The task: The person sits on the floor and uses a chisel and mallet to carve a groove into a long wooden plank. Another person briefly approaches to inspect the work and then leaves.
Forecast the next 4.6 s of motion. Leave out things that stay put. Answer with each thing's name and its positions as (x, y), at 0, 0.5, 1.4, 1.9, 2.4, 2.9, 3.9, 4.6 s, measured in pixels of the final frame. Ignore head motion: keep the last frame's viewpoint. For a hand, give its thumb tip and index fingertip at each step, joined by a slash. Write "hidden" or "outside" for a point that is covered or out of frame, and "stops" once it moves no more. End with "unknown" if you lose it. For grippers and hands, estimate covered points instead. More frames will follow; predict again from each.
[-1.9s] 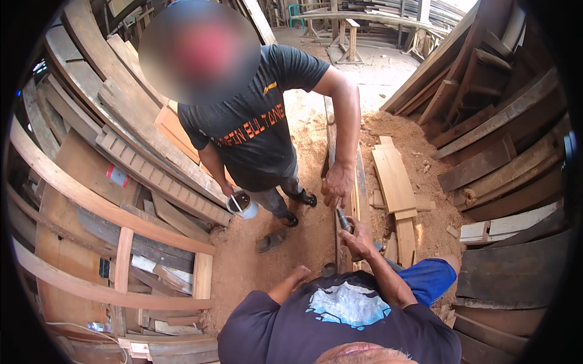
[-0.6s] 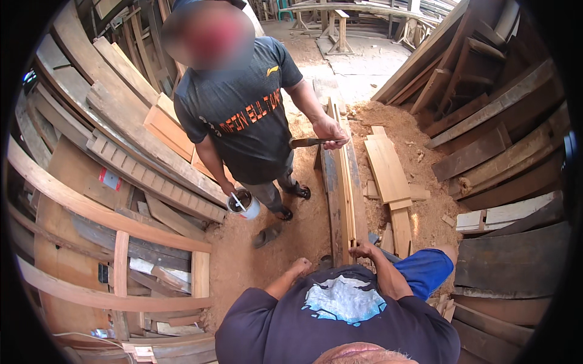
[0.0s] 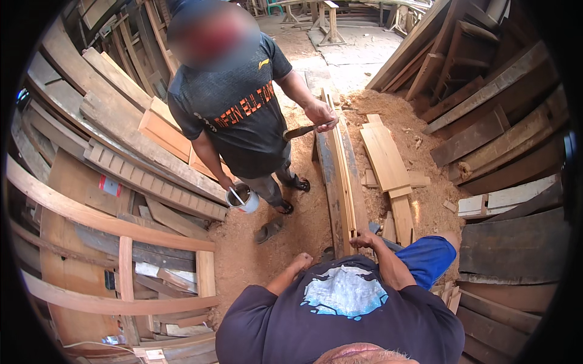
left hand: (312, 258)/(311, 260) (312, 257)/(310, 260) (311, 256)/(310, 259) (310, 257)/(309, 261) (335, 190)/(331, 167) (340, 211)/(346, 193) (315, 259)/(315, 258) (308, 260)/(307, 263)

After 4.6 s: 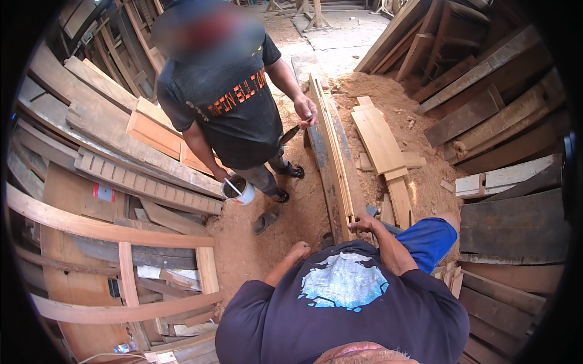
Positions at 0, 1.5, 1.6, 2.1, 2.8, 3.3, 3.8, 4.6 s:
right hand: (348, 226)/(353, 228) (349, 227)/(354, 229) (349, 227)/(354, 228) (349, 224)/(354, 227) (350, 226)/(356, 227) (354, 225)/(360, 218) (336, 200)/(338, 186) (348, 227)/(358, 206)

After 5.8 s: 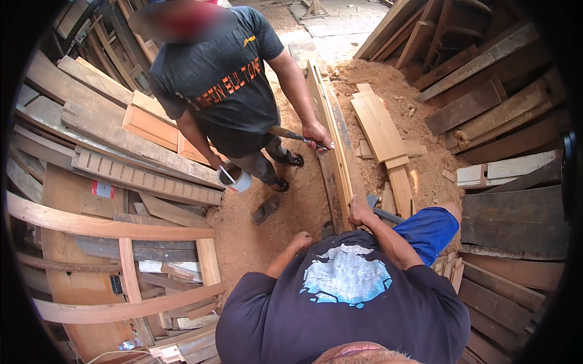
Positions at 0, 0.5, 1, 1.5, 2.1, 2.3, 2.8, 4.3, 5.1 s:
left hand: (310, 239)/(310, 235) (310, 237)/(309, 235) (312, 240)/(312, 237) (311, 238)/(310, 237) (310, 236)/(309, 236) (337, 216)/(334, 217) (352, 212)/(346, 210) (328, 191)/(321, 194) (329, 233)/(328, 229)
right hand: (349, 216)/(358, 194) (351, 216)/(359, 194) (351, 216)/(359, 195) (350, 216)/(358, 194) (346, 220)/(356, 212) (345, 235)/(357, 230) (347, 227)/(351, 223) (331, 195)/(336, 182) (356, 211)/(363, 207)

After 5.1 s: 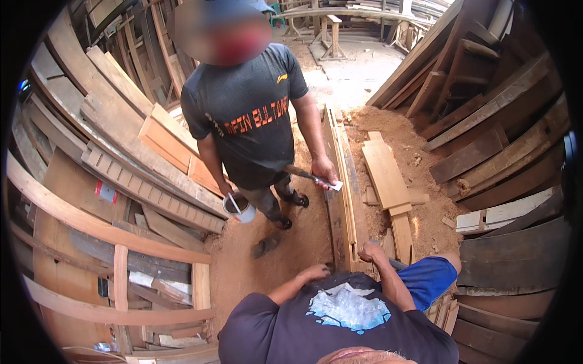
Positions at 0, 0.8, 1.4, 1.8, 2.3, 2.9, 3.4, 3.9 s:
wide chisel with dark handle: (313, 177) (313, 177) (316, 179) (329, 169) (332, 207) (331, 215) (327, 206) (326, 213)
left hand: (328, 272)/(328, 269) (321, 272)/(319, 273) (324, 193)/(322, 170) (338, 168)/(332, 172) (340, 194)/(344, 197) (334, 199)/(339, 210) (325, 182)/(325, 172) (325, 189)/(324, 175)
right hand: (358, 253)/(364, 250) (352, 258)/(356, 255) (353, 259)/(358, 253) (358, 205)/(362, 190) (348, 182)/(346, 182) (347, 208)/(346, 197) (323, 233)/(326, 225) (323, 239)/(326, 230)

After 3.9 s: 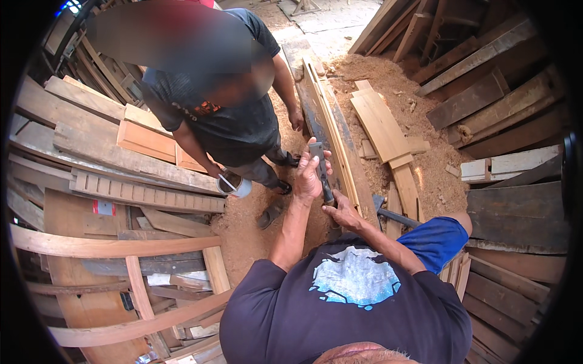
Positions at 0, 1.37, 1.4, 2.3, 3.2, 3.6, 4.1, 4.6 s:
wide chisel with dark handle: (323, 180) (326, 191) (326, 192) (324, 192) (324, 191) (321, 194) stops
left hand: (317, 157)/(315, 140) (312, 171)/(309, 160) (312, 172)/(310, 162) (308, 170)/(305, 159) (308, 169)/(303, 158) (305, 174)/(304, 166) (307, 174)/(305, 167) (302, 177)/(298, 168)
right hand: (324, 208)/(327, 198) (329, 218)/(334, 222) (328, 219)/(333, 222) (326, 217)/(333, 221) (327, 218)/(332, 220) (326, 221)/(332, 223) stops

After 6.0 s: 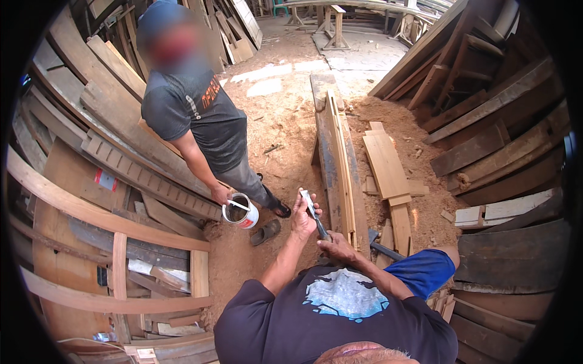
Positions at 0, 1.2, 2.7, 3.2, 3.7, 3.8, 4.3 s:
wide chisel with dark handle: (317, 219) (325, 201) (318, 218) (319, 221) stops
left hand: (303, 198)/(300, 188) (312, 175)/(308, 170) (298, 189)/(297, 194) (293, 187)/(296, 193) (300, 193)/(307, 199) (309, 197)/(310, 200) (302, 202)/(301, 202)
right hand: (318, 243)/(320, 241) (324, 229)/(323, 228) (325, 243)/(328, 247) (325, 243)/(330, 247) (328, 240)/(333, 240) (332, 240)/(337, 234) (341, 242)/(342, 234)

